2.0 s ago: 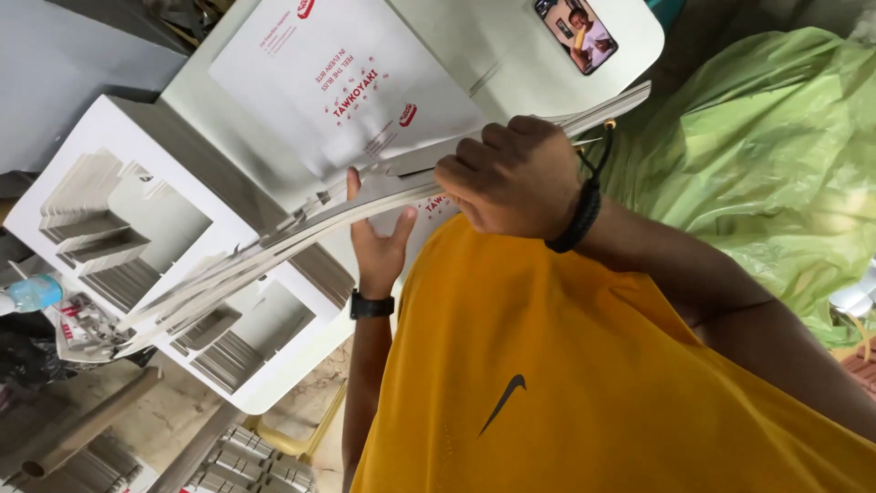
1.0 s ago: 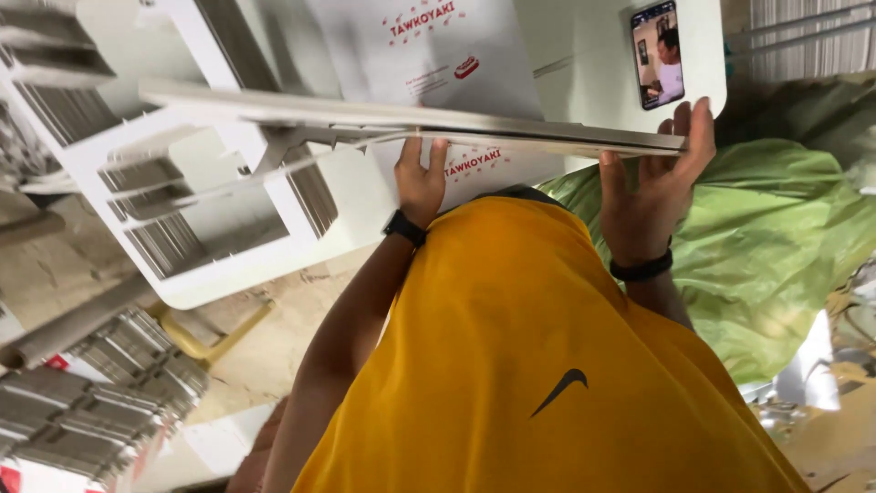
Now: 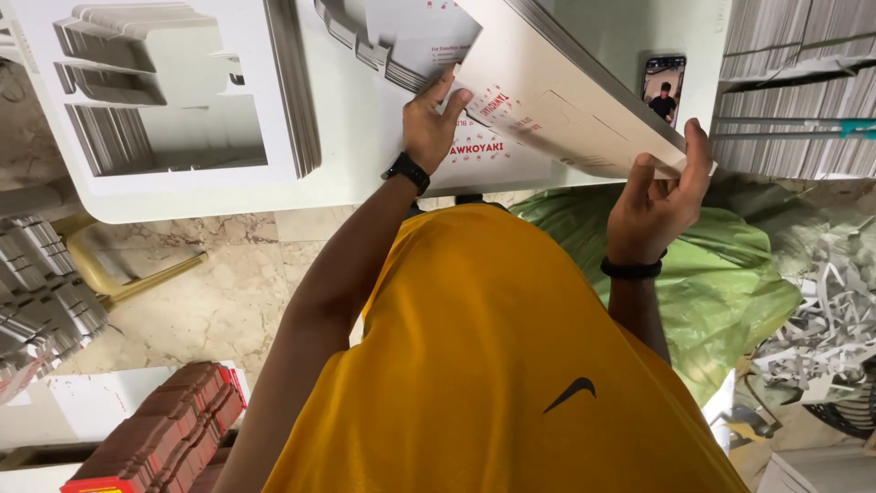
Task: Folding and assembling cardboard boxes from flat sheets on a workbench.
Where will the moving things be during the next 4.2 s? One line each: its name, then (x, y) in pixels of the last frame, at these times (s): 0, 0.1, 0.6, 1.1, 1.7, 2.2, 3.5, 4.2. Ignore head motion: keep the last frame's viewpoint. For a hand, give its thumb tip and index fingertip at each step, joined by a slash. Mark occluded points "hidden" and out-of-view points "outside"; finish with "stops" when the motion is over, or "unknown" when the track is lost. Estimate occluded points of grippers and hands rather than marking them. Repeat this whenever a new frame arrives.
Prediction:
stack of white printed die-cut cardboard sheets: (513, 75) (518, 76) (499, 70) (438, 63) (536, 80) (494, 95) (447, 86) (450, 100)
left hand: (467, 92)/(454, 66) (466, 92)/(454, 67) (464, 91)/(460, 70) (454, 101)/(446, 92) outside (451, 28)/outside (385, 154)/(377, 159) (394, 165)/(372, 166)
right hand: (653, 156)/(693, 131) (651, 156)/(691, 133) (641, 161)/(683, 134) (603, 158)/(624, 154) (586, 176)/(585, 174) (563, 190)/(554, 179) (512, 142)/(520, 149) (433, 160)/(440, 165)

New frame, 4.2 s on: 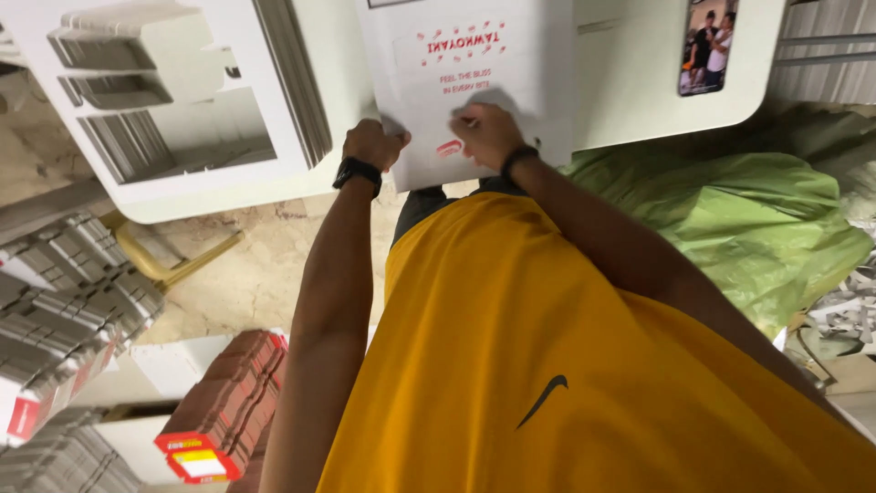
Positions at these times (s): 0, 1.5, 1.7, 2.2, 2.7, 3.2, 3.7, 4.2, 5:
stack of white printed die-cut cardboard sheets: (465, 55) (444, 29) (449, 34) (449, 35) (451, 39) (459, 48) (459, 63) (459, 58) (454, 51)
left hand: (410, 135)/(387, 137) (390, 121)/(376, 135) (391, 127)/(377, 138) (399, 145)/(380, 160) (404, 165)/(395, 170) (399, 170)/(391, 182) (452, 159)/(443, 167) (450, 157)/(458, 170) (449, 157)/(452, 181)
right hand: (451, 126)/(459, 132) (390, 130)/(405, 143) (392, 138)/(408, 147) (391, 133)/(406, 144) (397, 138)/(410, 146) (400, 140)/(415, 148) (421, 145)/(441, 161) (474, 159)/(493, 166) (479, 146)/(486, 155)

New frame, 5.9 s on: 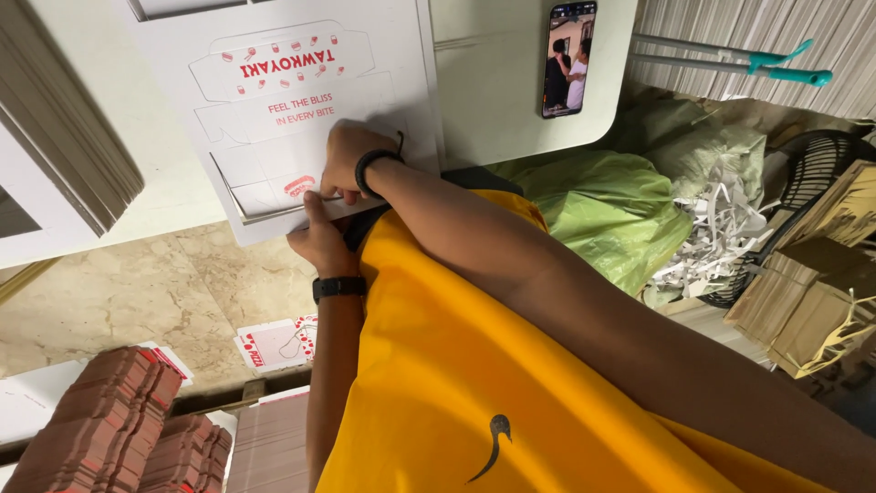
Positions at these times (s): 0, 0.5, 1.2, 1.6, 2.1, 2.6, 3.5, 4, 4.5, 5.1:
stack of white printed die-cut cardboard sheets: (292, 75) (291, 75) (294, 81) (303, 94) (319, 121) (309, 97) (299, 92) (290, 97) (297, 87) (297, 89)
left hand: (311, 192)/(314, 206) (320, 194)/(320, 201) (331, 213)/(319, 210) (322, 199)/(324, 210) (314, 197)/(324, 202) (360, 202)/(348, 176) (379, 195)/(381, 91) (392, 179)/(379, 91) (389, 194)/(378, 93) (169, 91)/(157, 61)
right hand: (331, 191)/(338, 196) (330, 192)/(339, 197) (326, 189)/(339, 192) (323, 189)/(343, 191) (350, 128)/(357, 136) (440, 160)/(423, 171) (424, 187)/(404, 196) (387, 182)/(393, 211) (397, 193)/(408, 191) (389, 182)/(426, 161)

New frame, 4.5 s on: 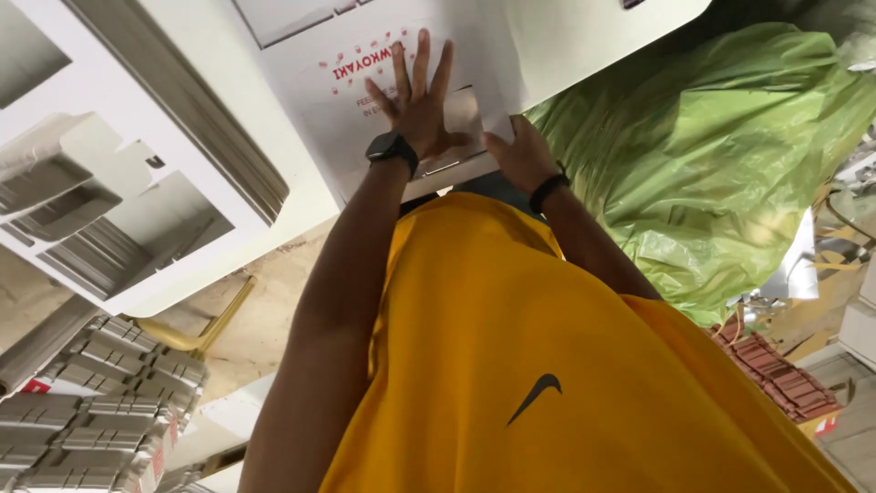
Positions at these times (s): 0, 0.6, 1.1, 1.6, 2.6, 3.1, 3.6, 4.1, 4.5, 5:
stack of white printed die-cut cardboard sheets: (376, 68) (376, 69) (370, 67) (355, 52) (358, 47) (355, 52) (365, 61) (370, 61) (366, 59) (363, 58)
left hand: (478, 144)/(444, 48) (287, 104)/(275, 86) (284, 76)/(287, 94) (292, 105)/(289, 107) (296, 94)/(290, 87) (282, 86)/(272, 103) (280, 79)/(234, 43) (350, 50)/(351, 12) (330, 51)/(340, 14) (338, 60)/(344, 29)
right hand: (484, 135)/(495, 134) (474, 129)/(505, 100) (311, 87)/(336, 122) (290, 85)/(320, 113) (289, 76)/(320, 111) (292, 81)/(319, 111) (309, 71)/(325, 109) (362, 53)/(366, 100) (342, 49)/(355, 86) (343, 50)/(355, 82)

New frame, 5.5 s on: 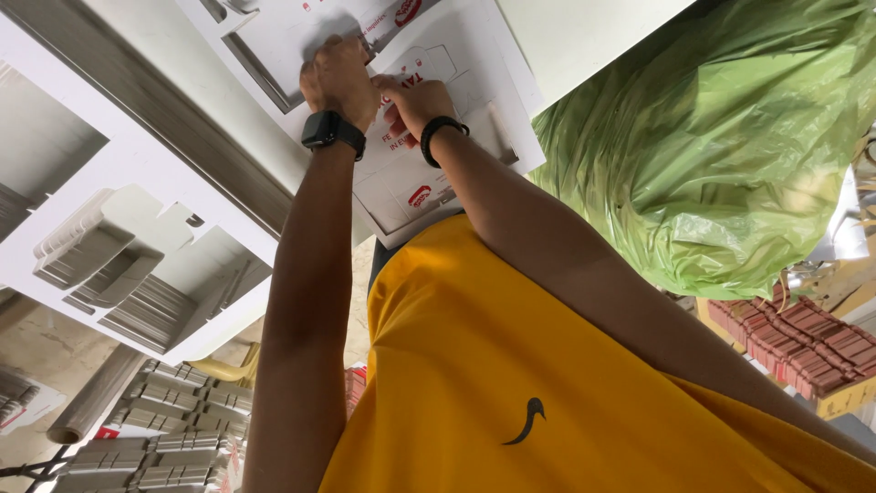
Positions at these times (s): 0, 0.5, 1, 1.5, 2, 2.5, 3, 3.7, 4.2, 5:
left hand: (362, 81)/(363, 64) (357, 81)/(354, 41) (376, 83)/(356, 51) (376, 82)/(363, 48) (380, 80)/(355, 51) (378, 68)/(358, 68) (376, 67)/(373, 54) (396, 82)/(385, 75) (418, 66)/(393, 69) (363, 109)/(330, 75)
right hand: (373, 79)/(381, 110) (373, 84)/(379, 108) (374, 83)/(381, 114) (380, 79)/(384, 120) (383, 83)/(385, 112) (379, 78)/(384, 110) (379, 80)/(384, 102) (392, 99)/(399, 121) (408, 90)/(393, 108) (381, 83)/(386, 100)

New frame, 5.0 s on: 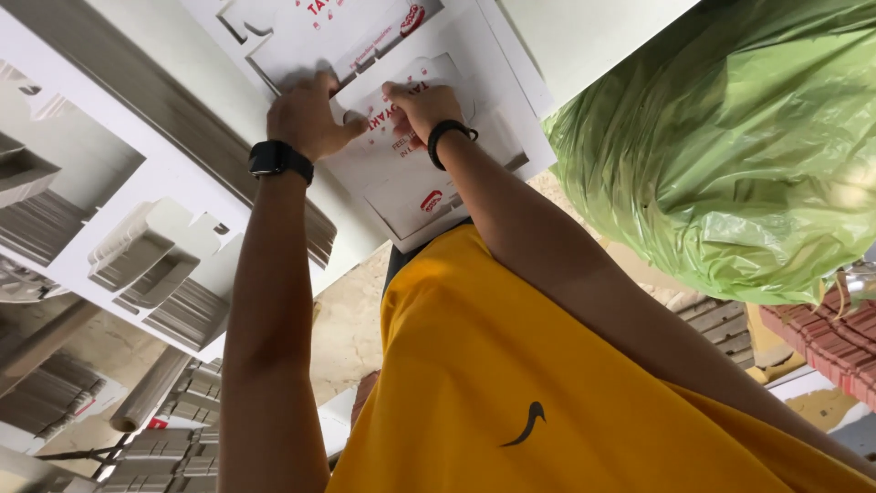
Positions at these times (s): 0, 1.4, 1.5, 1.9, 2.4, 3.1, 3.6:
stack of white printed die-cut cardboard sheets: (383, 82) (385, 87) (379, 90) (383, 109) (387, 105) (393, 104) (399, 118)
left hand: (370, 119)/(338, 88) (358, 134)/(347, 120) (350, 130)/(337, 103) (313, 151)/(290, 147) (352, 163)/(345, 167) (361, 175)/(344, 180) (369, 206)/(345, 177)
right hand: (383, 93)/(389, 108) (364, 142)/(366, 163) (350, 134)/(360, 160) (334, 143)/(360, 166) (338, 149)/(358, 155) (341, 149)/(361, 170) (354, 152)/(363, 157)

